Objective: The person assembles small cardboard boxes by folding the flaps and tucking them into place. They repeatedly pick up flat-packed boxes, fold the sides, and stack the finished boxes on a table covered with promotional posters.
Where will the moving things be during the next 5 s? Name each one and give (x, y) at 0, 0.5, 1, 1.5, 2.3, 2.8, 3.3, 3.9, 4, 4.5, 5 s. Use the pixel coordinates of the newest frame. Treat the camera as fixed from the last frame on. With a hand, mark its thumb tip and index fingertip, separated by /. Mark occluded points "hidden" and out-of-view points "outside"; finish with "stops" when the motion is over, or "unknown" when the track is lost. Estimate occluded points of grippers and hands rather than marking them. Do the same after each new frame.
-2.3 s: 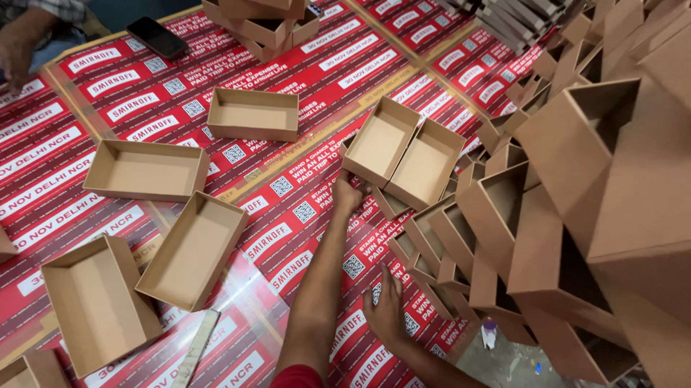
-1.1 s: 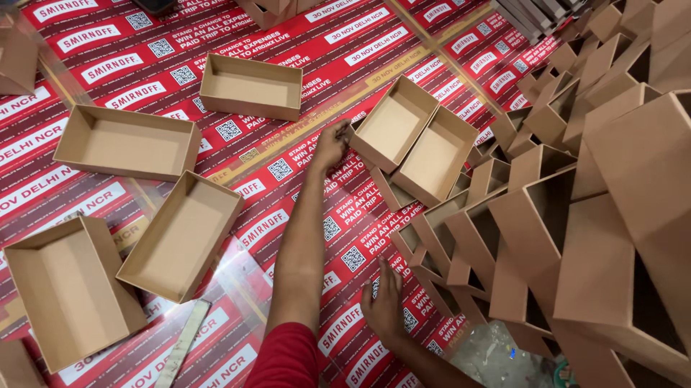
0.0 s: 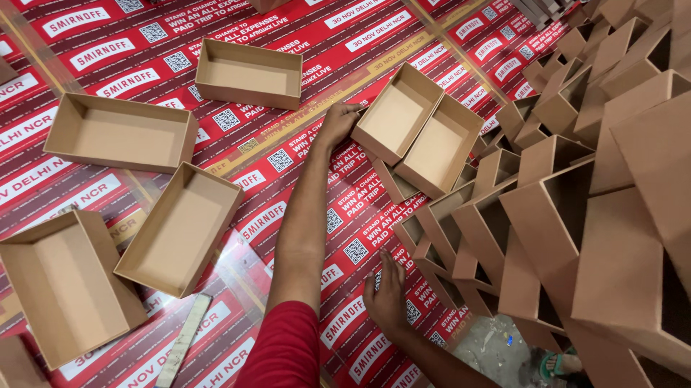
flat pale folding tool: (185, 339) (185, 339) (185, 339) (185, 339) (185, 339) (189, 318) outside (213, 373) (216, 365) (229, 333) (209, 343)
open brown cardboard box: (179, 230) (179, 230) (179, 230) (179, 230) (179, 230) (187, 235) (215, 312) (199, 344) (203, 335) (202, 385) (223, 372)
left hand: (356, 116)/(364, 107) (341, 108)/(344, 104) (290, 259)/(298, 257) outside outside (182, 333)/(178, 324) outside (221, 331)/(203, 319) (264, 330)/(254, 319) (243, 349)/(238, 340) (216, 351)/(208, 343)
right hand: (371, 275)/(385, 252) (372, 276)/(386, 251) (370, 285)/(384, 260) (340, 321)/(337, 302) outside (208, 273)/(202, 266) (229, 284)/(223, 279) (233, 351)/(186, 345) (221, 352)/(189, 328) outside outside/(241, 377)

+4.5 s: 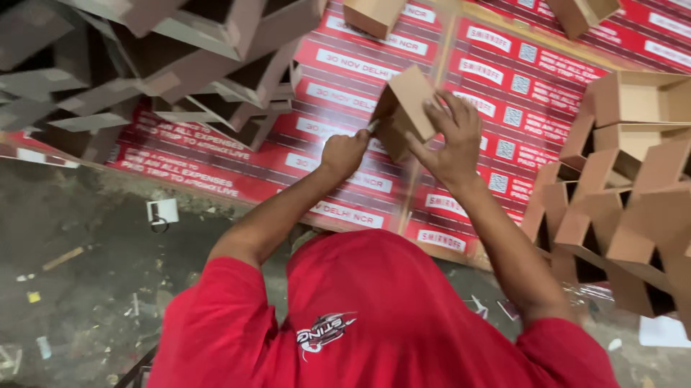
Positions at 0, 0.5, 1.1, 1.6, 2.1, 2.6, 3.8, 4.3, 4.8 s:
flat pale folding tool: (373, 127) (353, 121) (354, 129) (372, 123) (410, 166) (331, 144) (343, 129) (372, 159) (397, 186)
open brown cardboard box: (405, 111) (392, 128) (385, 110) (380, 88) (394, 117) (469, 156) (454, 152) stops
open brown cardboard box: (375, 14) (375, 14) (375, 14) (375, 14) (375, 14) (375, 14) (378, 105) (361, 134) (364, 141)
left hand: (363, 150)/(364, 141) (344, 134)/(343, 123) (346, 148)/(345, 139) (358, 145)/(358, 135) (398, 179)/(396, 172) (326, 156)/(320, 154) (329, 144)/(329, 136) (364, 203)/(364, 198) (376, 197)/(377, 188)
right hand: (417, 139)/(433, 110) (414, 163)/(424, 133) (412, 119)/(412, 92) (408, 87)/(407, 47) (436, 132)/(441, 120) (482, 193)/(477, 200) (405, 142)/(393, 96) (362, 158)/(378, 138) (348, 117)/(354, 82)

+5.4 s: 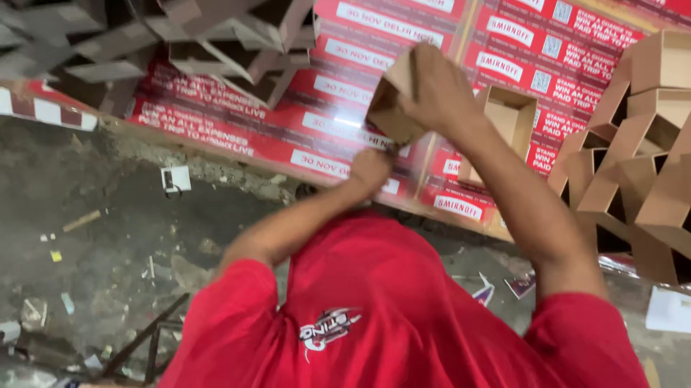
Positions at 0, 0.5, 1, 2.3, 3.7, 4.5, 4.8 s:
flat pale folding tool: hidden hidden (377, 129) (353, 156) hidden (405, 106) (333, 137)
open brown cardboard box: (397, 99) (372, 88) (373, 73) (416, 141) (462, 150) (453, 153) (453, 153)
left hand: (387, 159)/(386, 154) (406, 160)/(406, 155) (362, 144)/(361, 135) (349, 168)/(342, 163) (446, 139)/(436, 126) (415, 113)/(405, 114) (339, 143)/(339, 135)
right hand: (401, 98)/(420, 61) (378, 103)/(399, 78) (389, 95)/(402, 67) (443, 179)/(459, 156) (473, 173)/(491, 147) (521, 22)/(506, 40) (487, 9)/outside

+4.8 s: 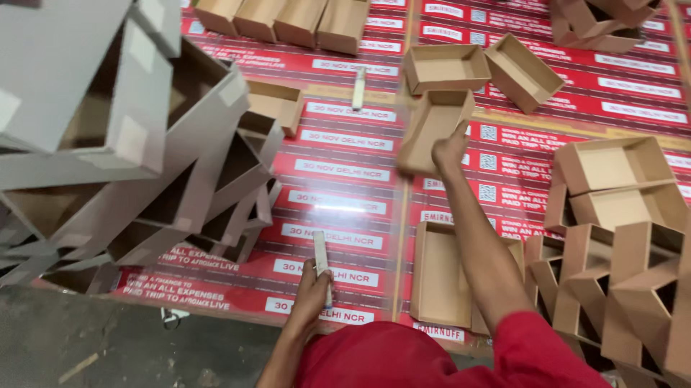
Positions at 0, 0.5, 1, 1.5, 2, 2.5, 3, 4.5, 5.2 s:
flat pale folding tool: (322, 264) (353, 264) (379, 264) (343, 259) (357, 276) (314, 233) hidden (328, 232) (323, 234)
open brown cardboard box: (435, 133) (313, 243) (316, 264) (289, 269) (298, 263) (277, 260) (268, 254) (299, 257) (257, 279)
left hand: (327, 270)/(327, 262) (310, 234)/(306, 231) (361, 287)/(364, 277) (337, 271)/(338, 262) (348, 286)/(352, 273) (301, 253)/(302, 244) (303, 241)/(300, 233) (326, 248)/(326, 245) (320, 253)/(320, 252)
right hand: (441, 140)/(461, 119) (346, 247)/(333, 212) (341, 229)/(321, 198) (330, 232)/(336, 199) (344, 265)/(360, 252) (344, 246)/(368, 218) (310, 226)/(298, 191) (348, 254)/(361, 228) (317, 245)/(319, 225)

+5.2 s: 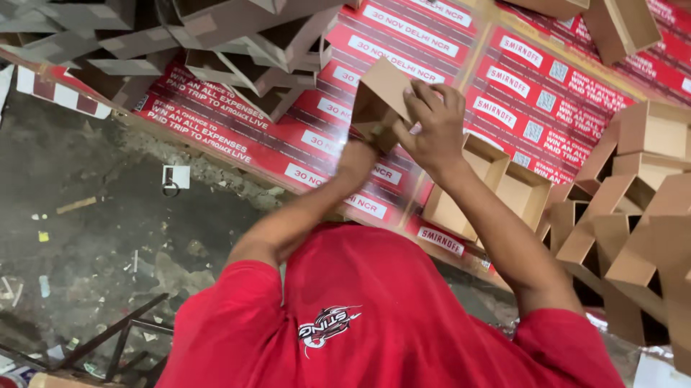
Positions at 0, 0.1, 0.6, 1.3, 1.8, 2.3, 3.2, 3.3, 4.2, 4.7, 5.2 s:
flat pale folding tool: (375, 134) (391, 145) (359, 158) (433, 156) (359, 139) (325, 135) (463, 223) (538, 257) (604, 282) (384, 186) (393, 166)
open brown cardboard box: (384, 103) (379, 104) (393, 136) (442, 136) (381, 112) (359, 112) (440, 166) (502, 197) (556, 244) (559, 230) (559, 230)
open brown cardboard box: (551, 6) (551, 6) (551, 6) (551, 6) (503, 27) (456, 108) (460, 288) (474, 336) (483, 342) (423, 129) (423, 156)
left hand: (367, 152)/(367, 152) (380, 155)/(379, 152) (351, 165)/(350, 161) (415, 197)/(412, 174) (334, 167)/(338, 155) (316, 153)/(309, 135) (412, 204)/(412, 197) (469, 218)/(473, 213) (543, 265)/(540, 248) (351, 193)/(355, 178) (387, 146)/(393, 130)
right hand: (400, 121)/(411, 96) (390, 103)/(404, 85) (429, 113)/(436, 105) outside (478, 37)/(481, 38) (482, 99)/(493, 76) (494, 341)/(549, 315) outside/(588, 381) outside (434, 148)/(465, 97) (416, 148)/(425, 112)

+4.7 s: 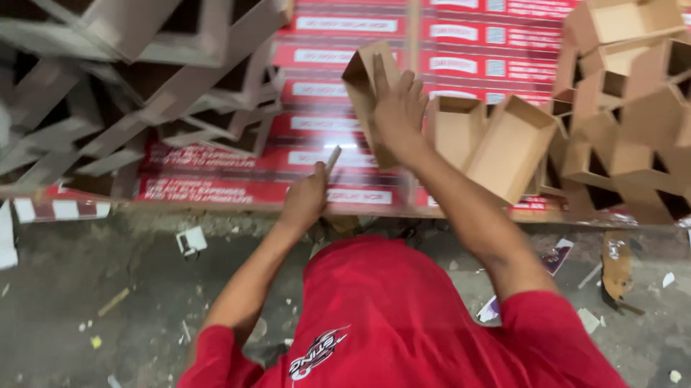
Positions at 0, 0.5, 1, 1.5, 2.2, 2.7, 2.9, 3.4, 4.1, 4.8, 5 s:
flat pale folding tool: (331, 162) (341, 145) (349, 130) (356, 117) (371, 125) (381, 131) (330, 125) (293, 141) stops
open brown cardboard box: (511, 149) (511, 149) (511, 149) (511, 149) (511, 149) (511, 149) (511, 149) (511, 149) (488, 139) (532, 145) (518, 146)
open brown cardboard box: (376, 102) (373, 119) (372, 101) (362, 87) (344, 99) (365, 79) (395, 69) (423, 101) (427, 123) (473, 116) (469, 115)
left hand: (322, 184)/(320, 169) (345, 130)/(344, 114) (349, 149)/(350, 139) (346, 145)/(348, 135) (369, 170)/(372, 157) (369, 151)/(371, 141) (329, 146)/(327, 133) (389, 99)/(392, 89) (397, 127)/(395, 111) (470, 122)/(473, 93) (464, 153)/(481, 122)
right hand: (375, 112)/(378, 55) (362, 119)/(356, 84) (386, 96)/(387, 61) (385, 99)/(389, 52) (342, 94)/(343, 45) (391, 75)/(392, 34) (446, 39)/(443, 25) (474, 78)/(489, 69) (446, 140)/(456, 119) (486, 148)/(503, 135) (489, 175)/(502, 158)

